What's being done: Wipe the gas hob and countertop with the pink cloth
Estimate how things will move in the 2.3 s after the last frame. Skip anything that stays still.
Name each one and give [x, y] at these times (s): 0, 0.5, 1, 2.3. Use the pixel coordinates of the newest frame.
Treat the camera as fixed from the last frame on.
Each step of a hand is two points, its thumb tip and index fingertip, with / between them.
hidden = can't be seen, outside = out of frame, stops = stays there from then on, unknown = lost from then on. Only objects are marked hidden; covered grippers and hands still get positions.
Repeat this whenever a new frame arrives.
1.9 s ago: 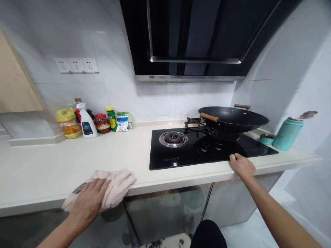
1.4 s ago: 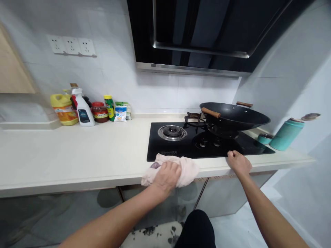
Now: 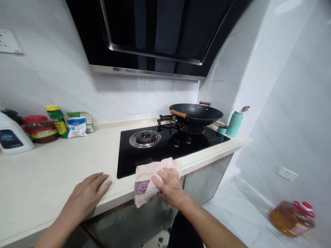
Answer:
pink cloth: [156, 178] [208, 155] [221, 151] [208, 155]
right hand: [157, 189]/[152, 178] [208, 164]/[207, 153] [221, 160]/[220, 148] [208, 163]/[208, 153]

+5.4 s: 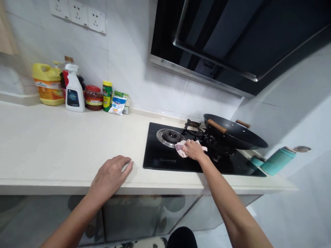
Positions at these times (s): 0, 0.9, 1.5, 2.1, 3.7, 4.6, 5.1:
pink cloth: hidden [220, 173] [214, 167] [233, 175] [220, 154] [191, 156] [170, 157]

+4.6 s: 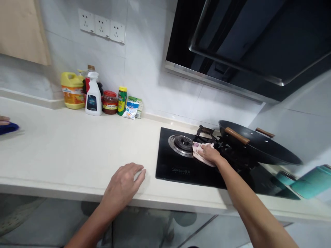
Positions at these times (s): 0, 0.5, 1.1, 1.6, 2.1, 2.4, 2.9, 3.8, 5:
pink cloth: [206, 166] [183, 167] [164, 163] [170, 167] [171, 160] [161, 144] [162, 132] [150, 129] [147, 134]
left hand: [143, 172]/[143, 171] [143, 173]/[144, 172] [136, 170]/[141, 171] [144, 172]/[146, 164] [189, 172]/[183, 158] [176, 152]/[172, 142] [175, 137]/[172, 130] [159, 130]/[159, 128] [157, 136]/[156, 131]

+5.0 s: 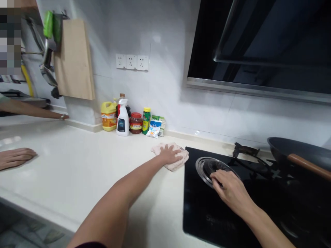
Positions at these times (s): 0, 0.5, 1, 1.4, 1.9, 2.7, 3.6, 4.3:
pink cloth: [171, 155] [147, 148] [131, 173] [103, 217] [121, 179] [163, 199] [82, 217] [131, 235]
left hand: [183, 158]/[181, 151] [158, 148]/[155, 143] unknown
right hand: [214, 179]/[210, 179] [214, 180]/[211, 180] [217, 177]/[214, 177] [222, 177]/[217, 176] [219, 178]/[213, 177] [223, 176]/[219, 176] [225, 178]/[221, 176] [225, 176]/[219, 173]

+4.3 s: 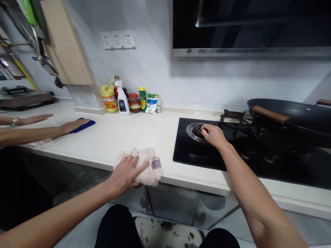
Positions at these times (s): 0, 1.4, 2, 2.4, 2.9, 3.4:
pink cloth: [140, 166] [198, 175] [179, 131] [184, 145] [185, 145] hidden
left hand: [137, 179]/[148, 163] [201, 179]/[198, 159] [191, 130]/[185, 126] [194, 151]/[195, 142] [175, 128]/[177, 131] [178, 129]/[177, 131]
right hand: [204, 131]/[201, 130] [215, 124]/[212, 125] [213, 123]/[210, 123] [195, 132]/[193, 134] [176, 151]/[179, 143] unknown

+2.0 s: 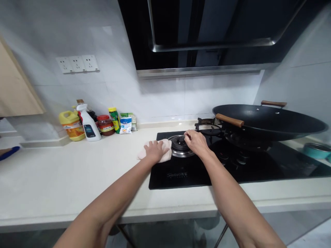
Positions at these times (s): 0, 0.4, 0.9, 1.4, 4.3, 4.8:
pink cloth: [157, 151] [162, 167] [163, 166] hidden hidden [194, 163]
left hand: [168, 147]/[162, 143] [173, 171]/[174, 161] [149, 150]/[152, 152] [152, 150]/[152, 152] [150, 150]/[152, 155] [147, 149]/[150, 153]
right hand: [187, 136]/[184, 137] [170, 150]/[169, 153] [153, 177]/[157, 166] unknown

